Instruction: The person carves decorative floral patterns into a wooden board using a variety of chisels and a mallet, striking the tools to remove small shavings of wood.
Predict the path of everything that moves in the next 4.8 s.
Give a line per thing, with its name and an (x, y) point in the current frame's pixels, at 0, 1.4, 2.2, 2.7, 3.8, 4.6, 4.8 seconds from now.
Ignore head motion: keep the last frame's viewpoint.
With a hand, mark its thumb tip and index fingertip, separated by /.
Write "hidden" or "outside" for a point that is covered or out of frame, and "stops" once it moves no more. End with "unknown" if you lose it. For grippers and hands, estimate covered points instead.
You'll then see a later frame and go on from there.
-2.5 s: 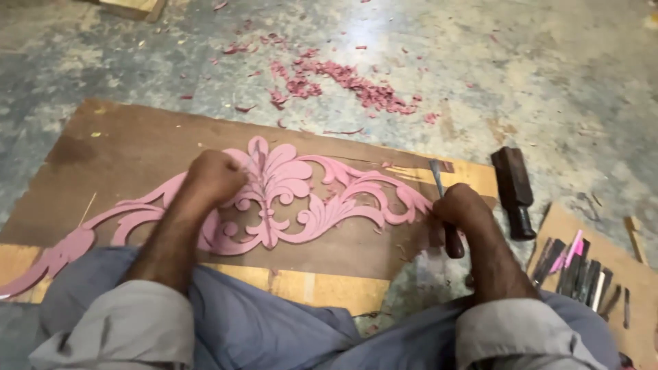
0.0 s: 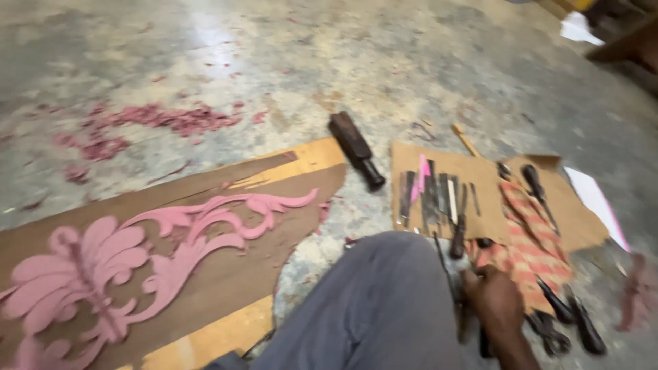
dark wooden mallet: (356, 150) hidden (165, 181) (155, 175) (168, 204) (154, 205) (155, 205)
thin steel chisel: hidden (51, 280) (86, 271) (135, 259) (139, 248) stops
left hand: (34, 283)/(33, 271) (60, 275)/(55, 273) (93, 287)/(96, 291) (127, 263)/(141, 264) (140, 257)/(145, 243) stops

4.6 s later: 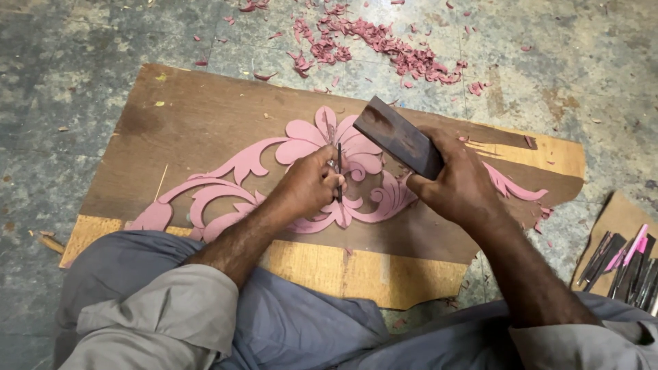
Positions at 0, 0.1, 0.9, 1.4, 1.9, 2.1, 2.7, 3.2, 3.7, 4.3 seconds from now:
dark wooden mallet: (406, 145) (407, 146) (403, 156) (404, 159) (411, 161) (406, 157) (408, 155) (410, 169) (404, 178) (406, 183)
thin steel chisel: (339, 172) (339, 172) (348, 177) (349, 177) (352, 175) (352, 171) (350, 177) (352, 179) (350, 185) (352, 186)
left hand: (340, 178)/(345, 170) (340, 178)/(344, 170) (345, 184)/(348, 179) (344, 187)/(349, 181) (344, 186)/(346, 182) (343, 187)/(346, 185) (342, 189)/(344, 188) (343, 193)/(342, 192) stops
right hand: (411, 179)/(419, 132) (411, 180)/(421, 131) (413, 184)/(411, 131) (414, 182)/(415, 136) (422, 183)/(424, 140) (414, 183)/(431, 143) (414, 179)/(424, 141) (416, 183)/(425, 145) (418, 205)/(422, 162) (417, 213)/(423, 180)

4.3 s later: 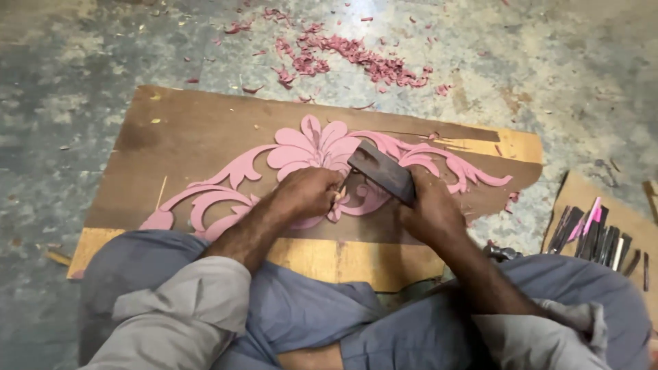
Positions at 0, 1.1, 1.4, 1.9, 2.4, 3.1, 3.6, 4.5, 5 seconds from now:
dark wooden mallet: (391, 178) (408, 150) (398, 155) (394, 157) (390, 157) (390, 155) (382, 164) (409, 170) (398, 186)
thin steel chisel: (342, 184) (330, 168) (335, 170) (335, 171) (335, 170) (335, 170) (338, 177) (344, 184) (346, 185)
left hand: (334, 194)/(335, 193) (324, 178)/(328, 180) (329, 179)/(333, 177) (331, 181)/(334, 179) (330, 180)/(335, 179) (332, 179)/(333, 177) (332, 185)/(337, 184) (332, 194)/(335, 198) (332, 193)/(337, 197)
right hand: (403, 204)/(406, 174) (394, 178)/(412, 163) (388, 183)/(405, 162) (387, 185)/(406, 159) (385, 187)/(403, 159) (384, 186)/(400, 149) (389, 184)/(399, 136) (402, 194)/(415, 162) (401, 210)/(416, 175)

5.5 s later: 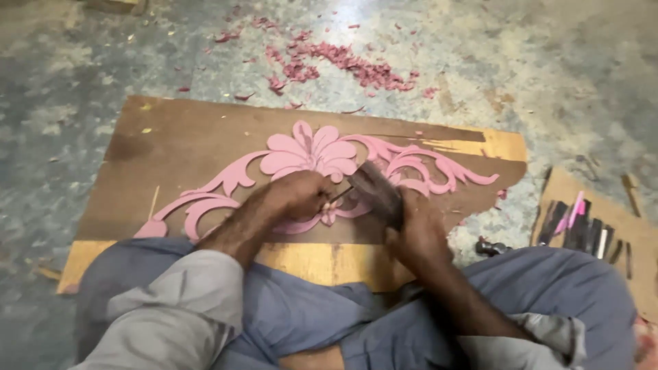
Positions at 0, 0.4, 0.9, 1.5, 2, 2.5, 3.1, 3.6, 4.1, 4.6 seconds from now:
dark wooden mallet: (382, 199) (389, 178) (382, 175) (380, 177) (378, 177) (377, 176) (375, 151) (377, 159) (383, 159) (376, 176)
thin steel chisel: (339, 196) (304, 149) (319, 172) (317, 171) (317, 172) (316, 172) (324, 175) (327, 174) (331, 178) (329, 186)
left hand: (323, 201)/(331, 206) (297, 167)/(302, 169) (316, 184)/(318, 183) (317, 184)/(316, 180) (317, 185)/(315, 182) (316, 185)/(315, 183) (316, 186)/(323, 184) (318, 189)/(325, 185) (321, 191)/(325, 190) (313, 195)/(319, 199)
right hand: (390, 222)/(399, 185) (376, 200)/(387, 174) (371, 201)/(385, 174) (370, 202)/(386, 174) (370, 204)/(387, 176) (369, 202)/(385, 175) (371, 181)/(388, 136) (379, 187)/(392, 142) (377, 189)/(398, 146) (379, 202)/(388, 165)

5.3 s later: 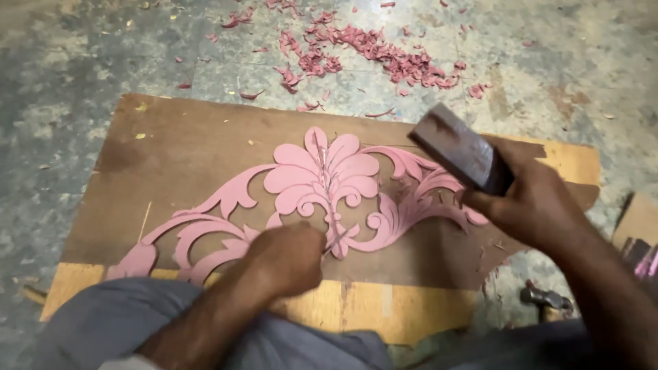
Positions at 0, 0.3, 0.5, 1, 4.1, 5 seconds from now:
dark wooden mallet: (468, 154) (441, 152) (439, 164) (458, 179) (438, 206) (438, 206)
thin steel chisel: (335, 242) (319, 239) (323, 215) (296, 191) hidden hidden
left hand: (308, 264)/(316, 258) (309, 274)/(315, 267) (307, 231)/(302, 236) (284, 211)/(278, 215) (177, 313)/(172, 302) (343, 279)/(350, 282)
right hand: (457, 195)/(480, 143) (439, 197)/(451, 139) (436, 204)/(447, 153) (454, 221)/(464, 179) outside (418, 245)/(417, 229)

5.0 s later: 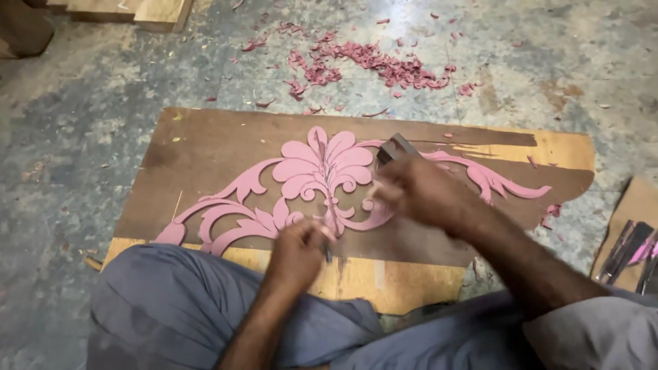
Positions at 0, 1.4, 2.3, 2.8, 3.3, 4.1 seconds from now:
dark wooden mallet: (397, 151) (364, 177) (367, 173) (369, 171) (369, 169) (369, 177)
small steel gouge: (326, 247) (316, 219) (316, 219) (318, 217) (316, 219) (329, 221)
left hand: (325, 231)/(332, 235) (323, 223)/(326, 213) (324, 222)/(324, 217) (328, 219)/(327, 215) (325, 220)/(324, 213) (335, 220)/(333, 213)
right hand: (380, 196)/(384, 188) (376, 203)/(373, 159) (378, 198)/(380, 151) (384, 190)/(382, 150) (384, 186)/(381, 145) (380, 194)/(376, 155)

